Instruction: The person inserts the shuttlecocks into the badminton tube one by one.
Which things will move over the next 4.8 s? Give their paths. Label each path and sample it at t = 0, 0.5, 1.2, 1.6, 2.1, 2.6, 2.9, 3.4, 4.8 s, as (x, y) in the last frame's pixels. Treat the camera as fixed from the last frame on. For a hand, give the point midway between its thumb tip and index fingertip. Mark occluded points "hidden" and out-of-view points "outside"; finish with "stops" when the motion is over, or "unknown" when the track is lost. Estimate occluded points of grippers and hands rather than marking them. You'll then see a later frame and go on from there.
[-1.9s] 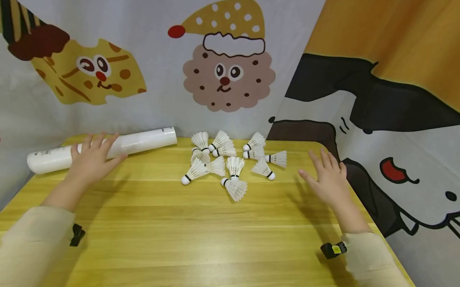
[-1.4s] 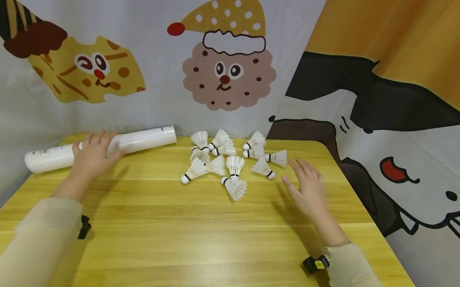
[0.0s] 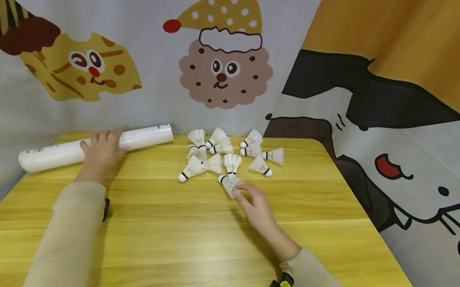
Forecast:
white badminton tube: (96, 148) (97, 148) (96, 149) (97, 147) (104, 145) (113, 143) (116, 145) (124, 152) (141, 174)
white shuttlecock: (231, 185) (230, 183) (228, 184) (230, 185) (233, 182) (243, 173) (249, 167) (256, 161) (242, 157)
left hand: (125, 138) (126, 140) (125, 141) (125, 137) (129, 136) (137, 139) (140, 144) (146, 154) (160, 177)
right hand: (236, 190) (231, 193) (234, 191) (237, 189) (243, 185) (254, 176) (263, 171) (272, 167) (255, 163)

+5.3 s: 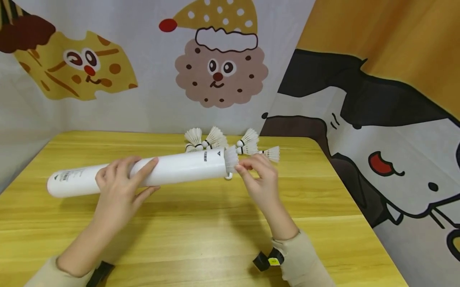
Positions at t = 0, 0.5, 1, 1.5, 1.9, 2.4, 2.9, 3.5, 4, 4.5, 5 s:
white shuttlecock: (229, 176) (229, 176) (229, 176) (229, 176) (229, 176) (229, 176) (229, 176) (229, 164) (228, 167) (230, 164) (238, 149)
right hand: (238, 167) (230, 167) (228, 169) (225, 169) (225, 172) (233, 161) (239, 155) (236, 155) (234, 159) (238, 161) (249, 152)

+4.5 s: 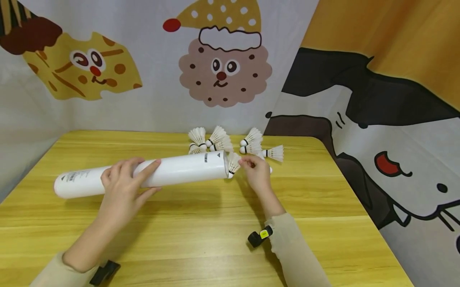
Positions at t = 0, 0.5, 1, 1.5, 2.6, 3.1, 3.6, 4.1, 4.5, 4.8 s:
white shuttlecock: (233, 164) (240, 150) (238, 149) (230, 151) hidden hidden hidden hidden hidden hidden
right hand: (241, 160) (252, 152) (252, 154) (238, 160) unknown

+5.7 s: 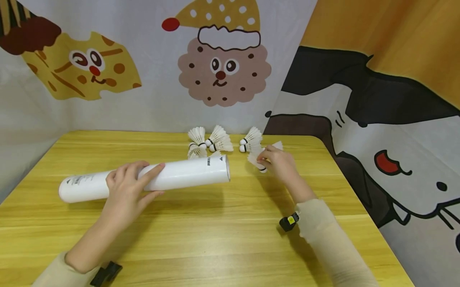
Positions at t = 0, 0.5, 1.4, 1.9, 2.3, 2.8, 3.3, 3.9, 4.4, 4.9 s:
white badminton tube: (144, 178) (145, 178) (144, 178) (147, 178) (143, 177) (144, 178) (145, 180) (139, 179) (134, 178) (134, 177)
white shuttlecock: (257, 160) (250, 159) (247, 151) (233, 153) (228, 153) (226, 160) hidden hidden hidden hidden
right hand: (259, 162) (253, 162) (257, 156) (243, 161) (237, 163) (230, 171) (228, 177) (231, 167) (227, 161) (221, 166)

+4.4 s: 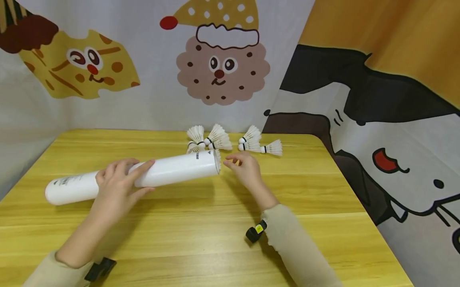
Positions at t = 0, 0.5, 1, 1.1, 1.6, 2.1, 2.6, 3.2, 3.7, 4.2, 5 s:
white shuttlecock: hidden hidden (221, 157) (221, 156) (224, 153) (230, 149) (230, 152) (222, 159) (219, 162) hidden hidden
right hand: (226, 160) (220, 165) (226, 162) (227, 162) (234, 159) (243, 155) (243, 159) (228, 167) (221, 172) (219, 174) (219, 176)

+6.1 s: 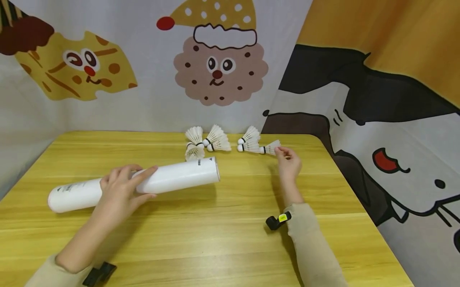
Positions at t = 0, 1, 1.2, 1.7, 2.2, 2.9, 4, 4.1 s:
white shuttlecock: (270, 149) (270, 151) (268, 148) (250, 151) (228, 164) (221, 168) hidden hidden
right hand: (279, 148) (280, 152) (278, 151) (263, 156) (242, 168) (225, 174) (220, 180) (220, 180)

